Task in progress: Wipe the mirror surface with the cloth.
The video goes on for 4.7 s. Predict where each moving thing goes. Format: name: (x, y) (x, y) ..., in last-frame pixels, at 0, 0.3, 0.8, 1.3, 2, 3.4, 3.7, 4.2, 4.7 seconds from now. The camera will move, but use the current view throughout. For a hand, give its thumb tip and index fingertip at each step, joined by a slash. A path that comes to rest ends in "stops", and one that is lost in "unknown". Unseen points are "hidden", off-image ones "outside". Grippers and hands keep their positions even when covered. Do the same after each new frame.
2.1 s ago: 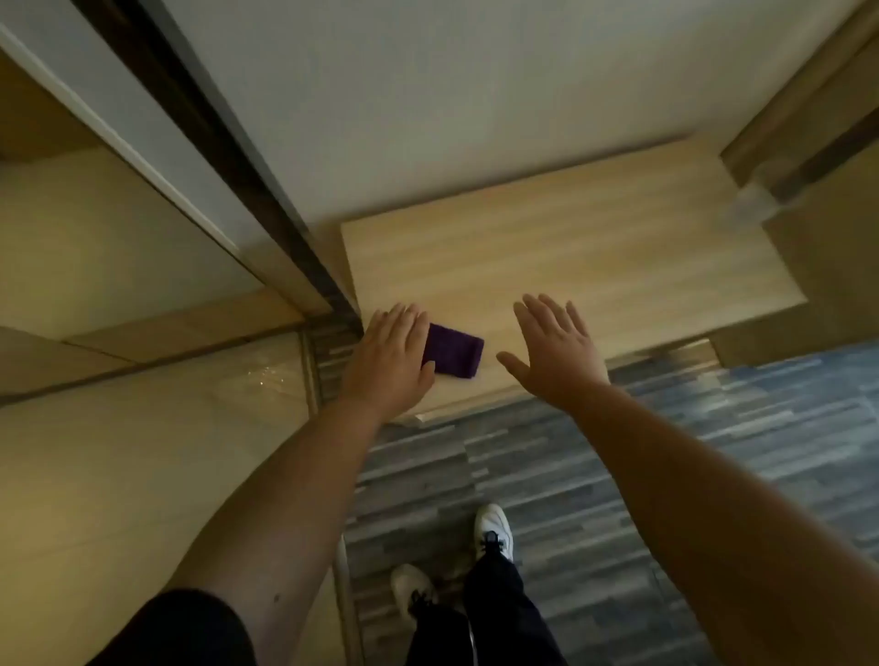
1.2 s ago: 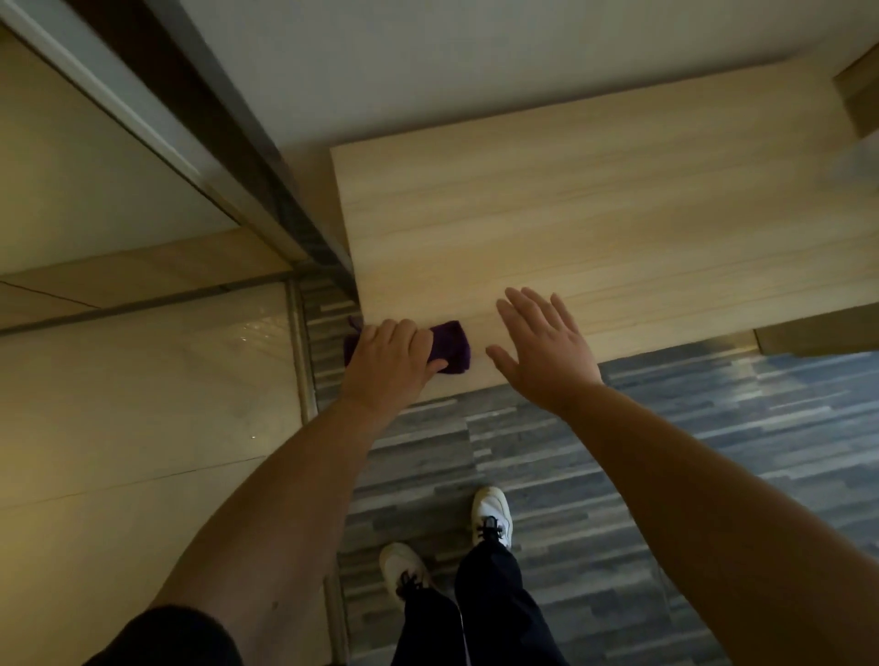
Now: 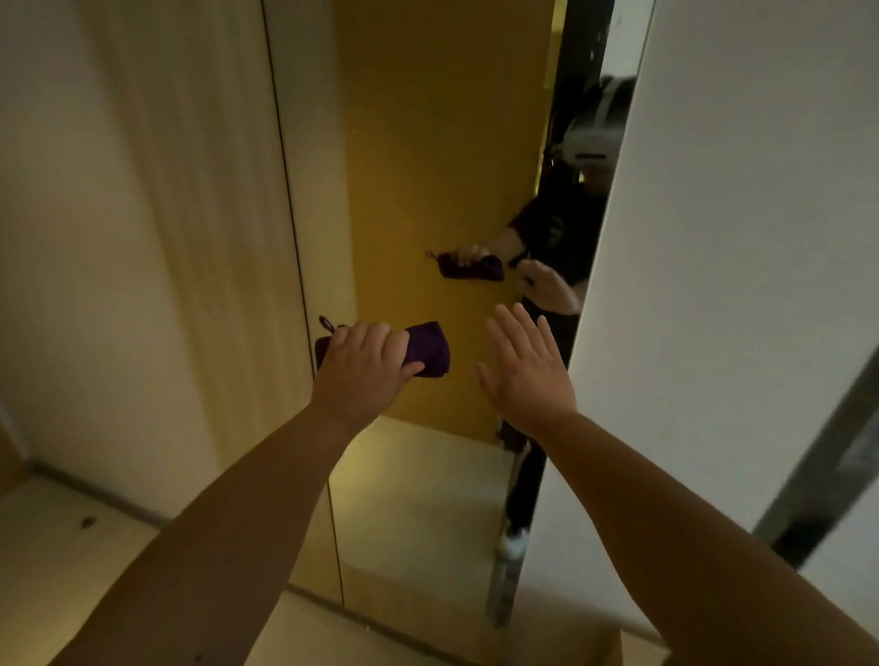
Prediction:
purple cloth: (385, 353) (368, 212) (351, 29) outside (341, 178) (403, 191) outside (484, 64) (473, 130)
left hand: (417, 354)/(386, 347) (399, 212)/(371, 204) (374, 25)/(348, 11) outside (360, 193)/(354, 155) (424, 191)/(426, 172) outside (502, 69)/(492, 54) (492, 142)/(486, 118)
right hand: (476, 362)/(492, 324) (449, 218)/(468, 182) (420, 43)/outside (420, 2)/outside (427, 5)/outside outside outside outside outside

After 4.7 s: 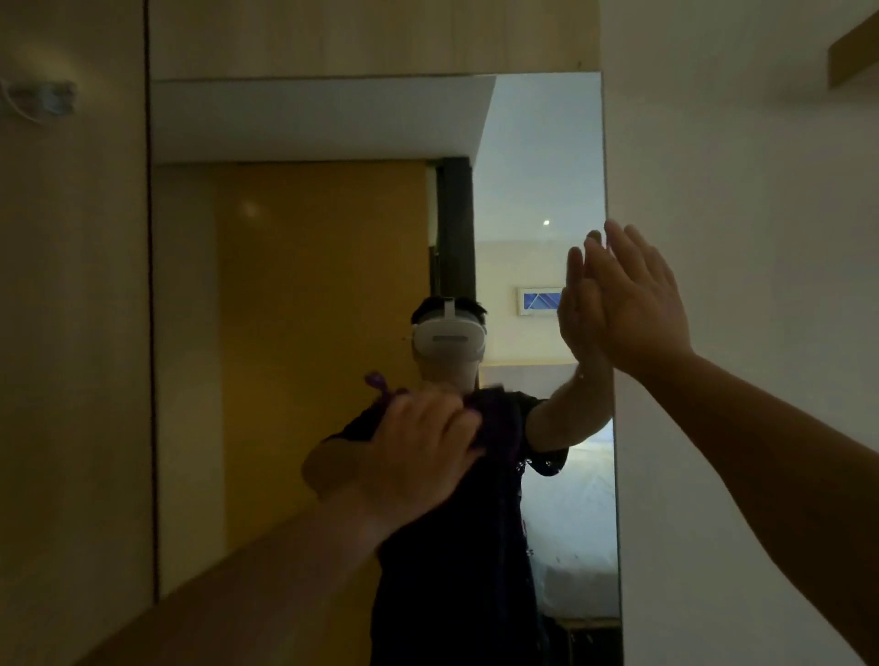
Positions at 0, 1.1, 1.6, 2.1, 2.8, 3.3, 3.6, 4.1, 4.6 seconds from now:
purple cloth: (446, 426) (530, 596) (335, 502) (168, 506) outside (273, 547) (355, 429) outside (413, 428)
left hand: (480, 445)/(468, 419) (545, 602)/(549, 595) (378, 506)/(359, 493) (208, 515)/(180, 501) outside (300, 567)/(288, 550) (387, 441)/(375, 425) outside (439, 439)/(430, 424)
right hand: (589, 278)/(593, 243) (640, 321)/(642, 291) (487, 393)/(495, 350) (327, 574)/(340, 518) (350, 568)/(353, 525) (430, 545)/(445, 485) (477, 521)/(495, 467) (482, 521)/(495, 471) (525, 519)/(538, 473)

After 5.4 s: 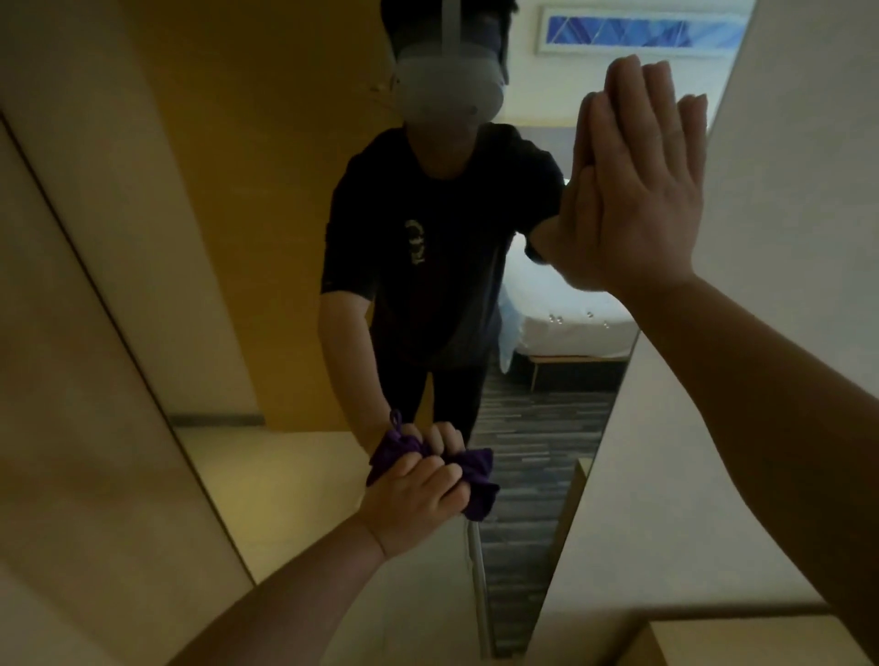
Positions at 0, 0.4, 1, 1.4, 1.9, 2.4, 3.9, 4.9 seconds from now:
purple cloth: (433, 478) (519, 112) (522, 419) (575, 254) (626, 255) (529, 476) (281, 543) (346, 495)
left hand: (455, 479)/(459, 481) (542, 128)/(550, 94) (550, 422)/(556, 415) (595, 267)/(607, 253) (644, 253)/(652, 255) (550, 484)/(554, 483) (298, 547)/(304, 547) (370, 491)/(373, 489)
right hand: (587, 159)/(611, 84) (679, 142)/(705, 71) (705, 205)/(737, 151) (690, 223)/(731, 151) (678, 218)/(735, 150) (699, 236)/(729, 186) (345, 415)/(329, 380) (442, 430)/(446, 398)

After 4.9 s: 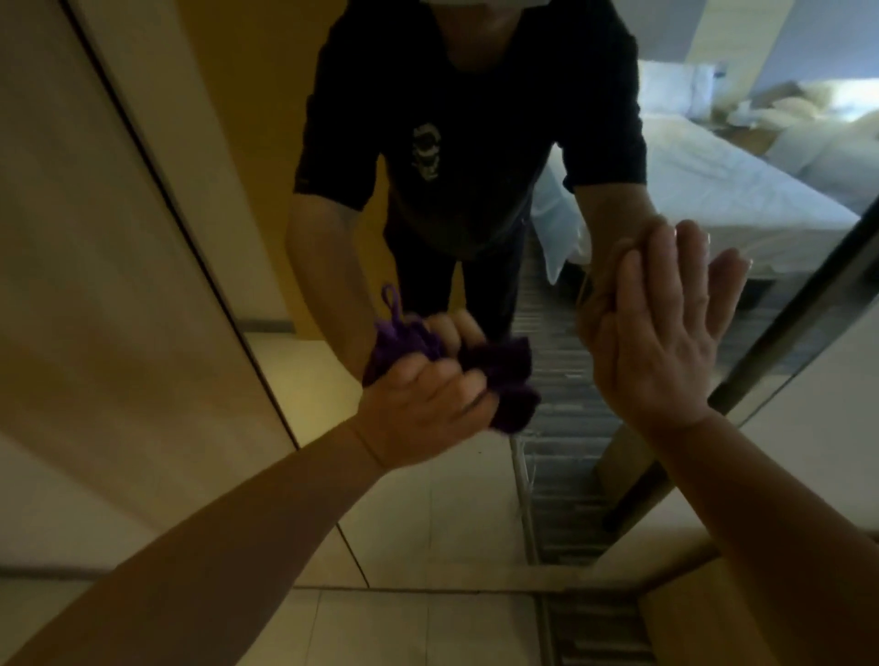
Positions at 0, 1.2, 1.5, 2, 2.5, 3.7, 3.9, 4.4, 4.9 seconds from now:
purple cloth: (449, 389) (515, 443) (494, 470) (711, 199) (564, 482) (656, 465) (658, 472) (445, 492) (355, 505)
left hand: (481, 384)/(487, 382) (542, 450)/(549, 448) (524, 477)/(522, 484) (749, 197)/(786, 176) (590, 496)/(593, 495) (676, 482)/(686, 482) (673, 480)/(688, 482) (467, 494)/(479, 484) (381, 503)/(379, 495)
right hand: (605, 301)/(637, 242) (735, 302)/(803, 243) (735, 303)/(800, 243) (821, 336)/(848, 280) (803, 334)/(841, 287) (823, 358)/outside (823, 357)/outside (607, 493)/(628, 433) (478, 502)/(485, 454)

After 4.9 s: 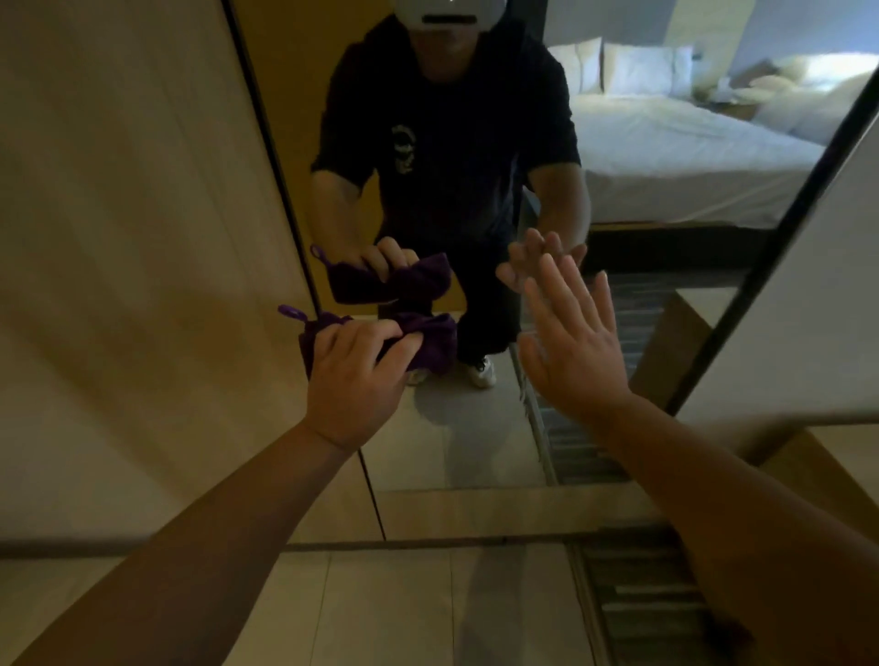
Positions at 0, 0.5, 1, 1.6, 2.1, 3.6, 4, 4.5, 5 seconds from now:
purple cloth: (379, 345) (375, 345) (402, 393) (418, 486) (462, 339) (486, 476) (487, 497) (560, 349) (498, 498)
left hand: (409, 344)/(407, 330) (409, 346)/(400, 334) (418, 387)/(424, 386) (431, 485)/(440, 480) (481, 333)/(489, 331) (498, 477)/(507, 477) (496, 506)/(507, 497) (577, 351)/(587, 343) (509, 514)/(520, 508)
right hand: (523, 329)/(527, 272) (499, 338)/(514, 296) (501, 331)/(519, 297) (504, 338)/(519, 298) (565, 355)/(583, 319) (573, 415)/(592, 386) (572, 418)/(589, 384) (646, 380)/(676, 347) (644, 381)/(680, 355)

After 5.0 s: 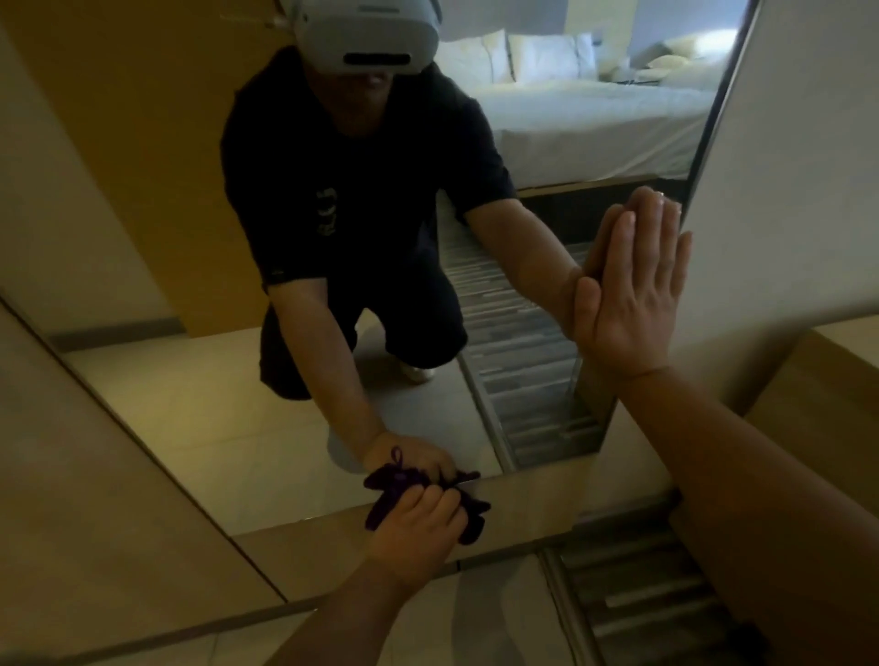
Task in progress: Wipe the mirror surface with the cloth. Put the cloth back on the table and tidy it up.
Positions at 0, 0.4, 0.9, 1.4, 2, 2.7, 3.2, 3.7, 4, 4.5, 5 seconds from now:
purple cloth: (427, 511) (463, 395) (573, 139) (467, 510) (650, 149) (534, 529) (659, 519) hidden hidden hidden hidden
left hand: (445, 532)/(458, 518) (483, 393)/(494, 387) (611, 132)/(630, 114) (491, 522)/(497, 510) (694, 140)/(689, 133) (555, 534)/(556, 520) (693, 461)/(672, 467) unknown
right hand: (593, 273)/(640, 209) (587, 273)/(628, 204) (718, 151)/(726, 87) (665, 182)/(736, 109) (675, 190)/(707, 122) (675, 188)/(713, 120) (783, 212)/(750, 186) unknown

